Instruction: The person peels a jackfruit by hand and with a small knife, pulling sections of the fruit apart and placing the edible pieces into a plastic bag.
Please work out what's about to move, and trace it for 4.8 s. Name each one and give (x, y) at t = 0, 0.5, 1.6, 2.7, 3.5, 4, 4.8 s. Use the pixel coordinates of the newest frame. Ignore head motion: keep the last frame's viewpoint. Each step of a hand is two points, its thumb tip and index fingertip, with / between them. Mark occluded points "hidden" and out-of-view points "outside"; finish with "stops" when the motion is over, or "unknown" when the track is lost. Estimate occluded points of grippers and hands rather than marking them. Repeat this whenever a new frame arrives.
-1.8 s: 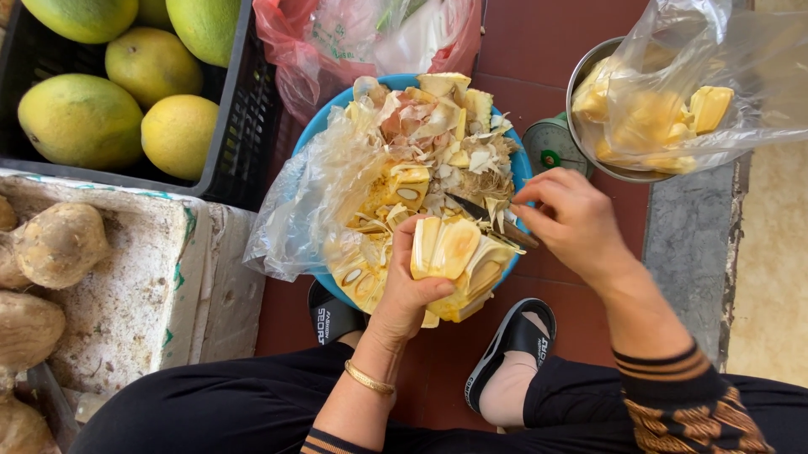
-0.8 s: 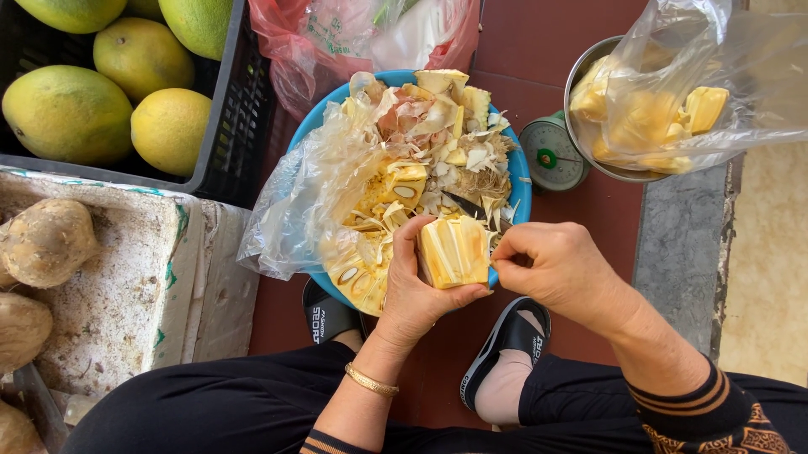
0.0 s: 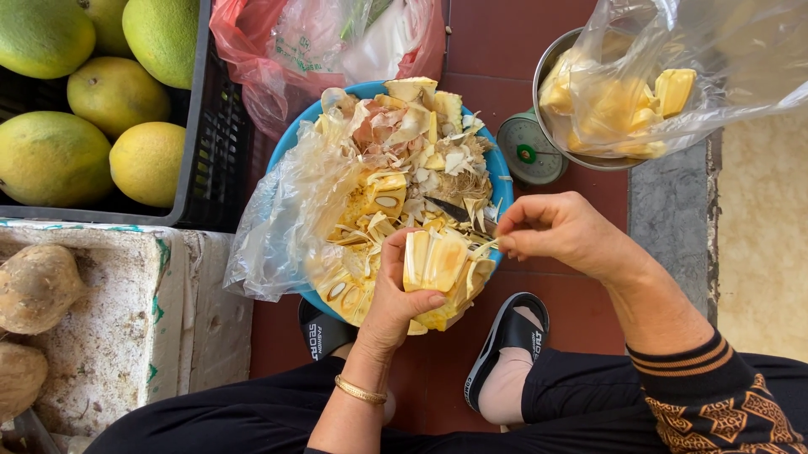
yellow jackfruit chunk: (442, 271) (442, 274) (436, 282) (441, 270) (419, 290) (402, 272) (416, 266)
left hand: (448, 303)/(416, 234) (439, 305)/(414, 231) (422, 296)/(420, 234) (446, 281)/(421, 230) (380, 312)/(400, 231) (333, 263)/(411, 227) (400, 241)/(387, 236)
right hand: (505, 248)/(500, 241) (477, 236)/(480, 237) (456, 272)/(458, 274) (454, 255)/(463, 272) (490, 225)/(490, 223) (488, 222)/(480, 243) (435, 283)/(435, 286)

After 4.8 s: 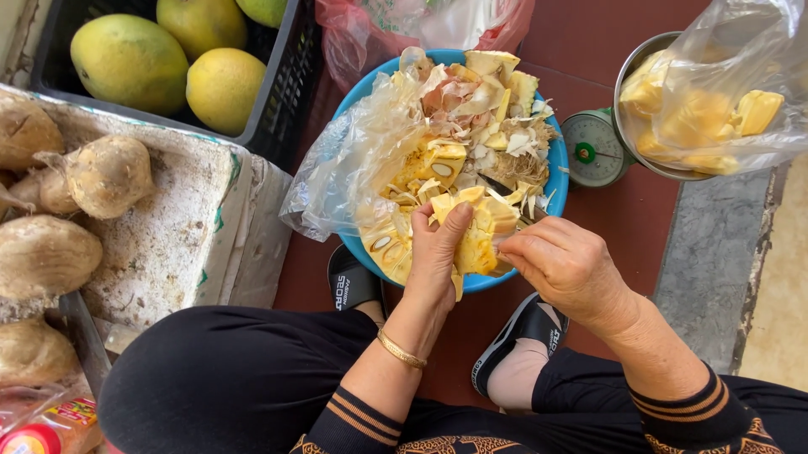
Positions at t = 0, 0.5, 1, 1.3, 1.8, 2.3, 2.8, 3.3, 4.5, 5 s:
yellow jackfruit chunk: (473, 233) (469, 232) (469, 232) (463, 228) (464, 229) (459, 229) (456, 224) (452, 218) stops
left hand: (468, 203)/(446, 202) (476, 204)/(440, 200) (468, 196)/(443, 202) (463, 197)/(435, 201) (483, 204)/(438, 196) (475, 202)/(433, 202) (466, 198)/(430, 202) (481, 206)/(421, 198) stops
right hand: (503, 246)/(500, 250) (495, 248)/(495, 254) (512, 236)/(509, 240) (498, 244)/(499, 233) (494, 240)/(496, 244) (489, 239)/(491, 244) (495, 237)/(497, 230) (487, 231)/(494, 232) (494, 228)/(492, 227) (505, 225)/(502, 216)

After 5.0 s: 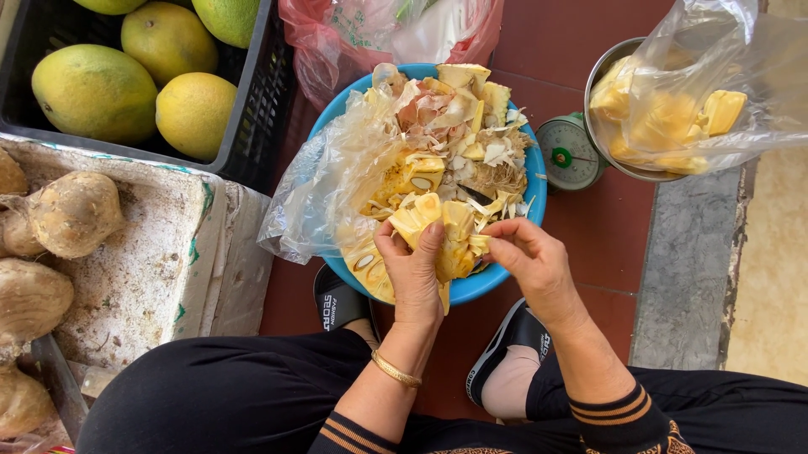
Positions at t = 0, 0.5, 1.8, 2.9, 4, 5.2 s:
yellow jackfruit chunk: (439, 233) (446, 236) (440, 230) (469, 229) (450, 206) (423, 194)
left hand: (440, 221)/(400, 215) (422, 214)/(409, 208) (384, 212)/(408, 204) (417, 218)/(461, 219) (440, 234)/(416, 201) (404, 217)/(407, 192)
right hand: (489, 241)/(485, 231) (506, 231)/(507, 227) (469, 265)/(475, 211) (541, 244)/(544, 236) (501, 225)/(509, 218) (462, 227)/(461, 201)

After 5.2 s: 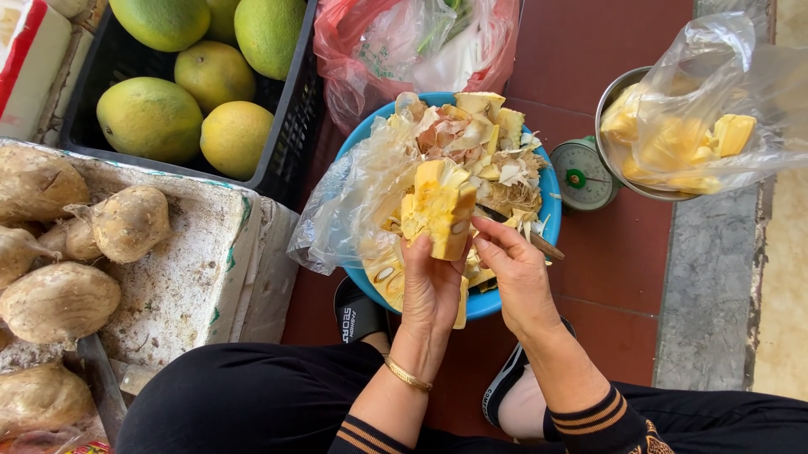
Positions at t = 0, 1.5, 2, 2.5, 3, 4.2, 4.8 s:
yellow jackfruit chunk: (439, 208) (447, 208) (428, 204) (454, 225) (471, 236) (486, 256) (490, 254)
left hand: (422, 228)/(424, 207) (450, 238)/(411, 210) (411, 229)/(407, 206) (413, 240)/(440, 215) (431, 256)/(446, 212) (444, 267)/(463, 219) (449, 260)/(480, 218)
right hand: (476, 239)/(475, 215) (481, 245)/(493, 239) (507, 243)/(513, 250) (516, 202)/(515, 193) (521, 208)/(514, 201) (538, 236)/(531, 230) (538, 235)/(531, 222)

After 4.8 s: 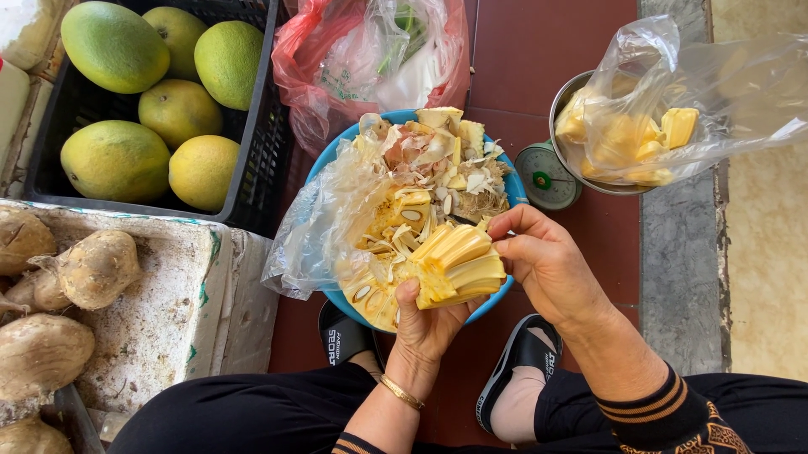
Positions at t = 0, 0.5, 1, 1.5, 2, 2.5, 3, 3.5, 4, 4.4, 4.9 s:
yellow jackfruit chunk: (454, 265) (454, 261) (462, 261) (458, 256) (448, 248) (414, 244) (426, 250) (431, 253) stops
left hand: (414, 274)/(444, 230) (415, 265)/(446, 237) (424, 260)/(452, 249) (418, 255)/(436, 246) (426, 254)/(416, 227) (377, 255)/(401, 230) (387, 257)/(416, 231) (391, 256)/(427, 231) (400, 258)/(437, 240) (404, 255)/(426, 238) (399, 253)/(433, 235)
right hand: (497, 242)/(490, 230) (509, 243)/(500, 235) (487, 264)/(499, 243) (487, 256)/(497, 238) (497, 259)/(508, 253) (491, 222)/(489, 216) (467, 243)/(461, 241) (473, 239)/(464, 244) (473, 239)/(469, 243) (527, 216)/(520, 224) (485, 236)/(479, 222)

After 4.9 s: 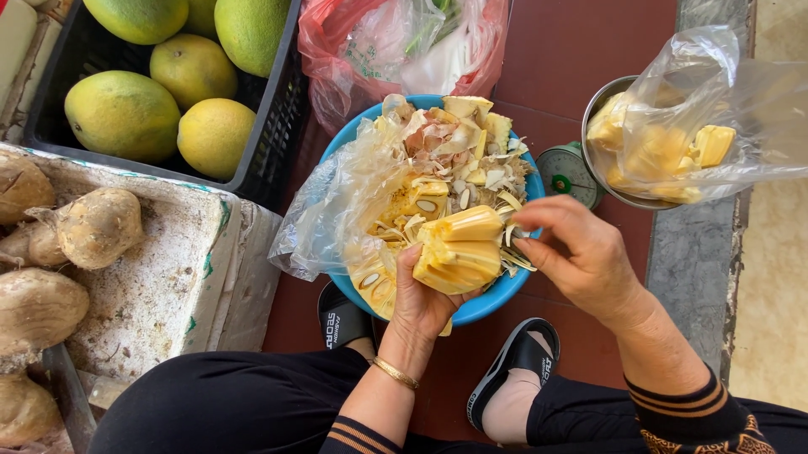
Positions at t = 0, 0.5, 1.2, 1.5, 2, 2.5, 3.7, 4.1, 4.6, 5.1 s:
yellow jackfruit chunk: (458, 250) (484, 248) (554, 278) (711, 259) (777, 107) (698, 98) (659, 85) stops
clear plastic bag of jackfruit pieces: (684, 125) (684, 125) (684, 125) (684, 125) (679, 138) (705, 129) (664, 130) stops
left hand: (419, 246)/(454, 230) (497, 274)/(441, 210) (545, 337)/(467, 217) (571, 238)/(519, 169) (682, 83)/outside (686, 89)/outside (353, 239)/(337, 216) (343, 236)/(331, 217) (349, 284)/(334, 281) (369, 269)/(339, 281)
right hand: (518, 239)/(514, 224) (494, 313)/(514, 213) (547, 323)/(584, 256) (735, 277)/(700, 226) outside/(795, 59) (695, 81)/(676, 67) (516, 240)/(513, 230) (474, 236)/(474, 232) (484, 313)/(479, 300) (441, 321)/(447, 293)

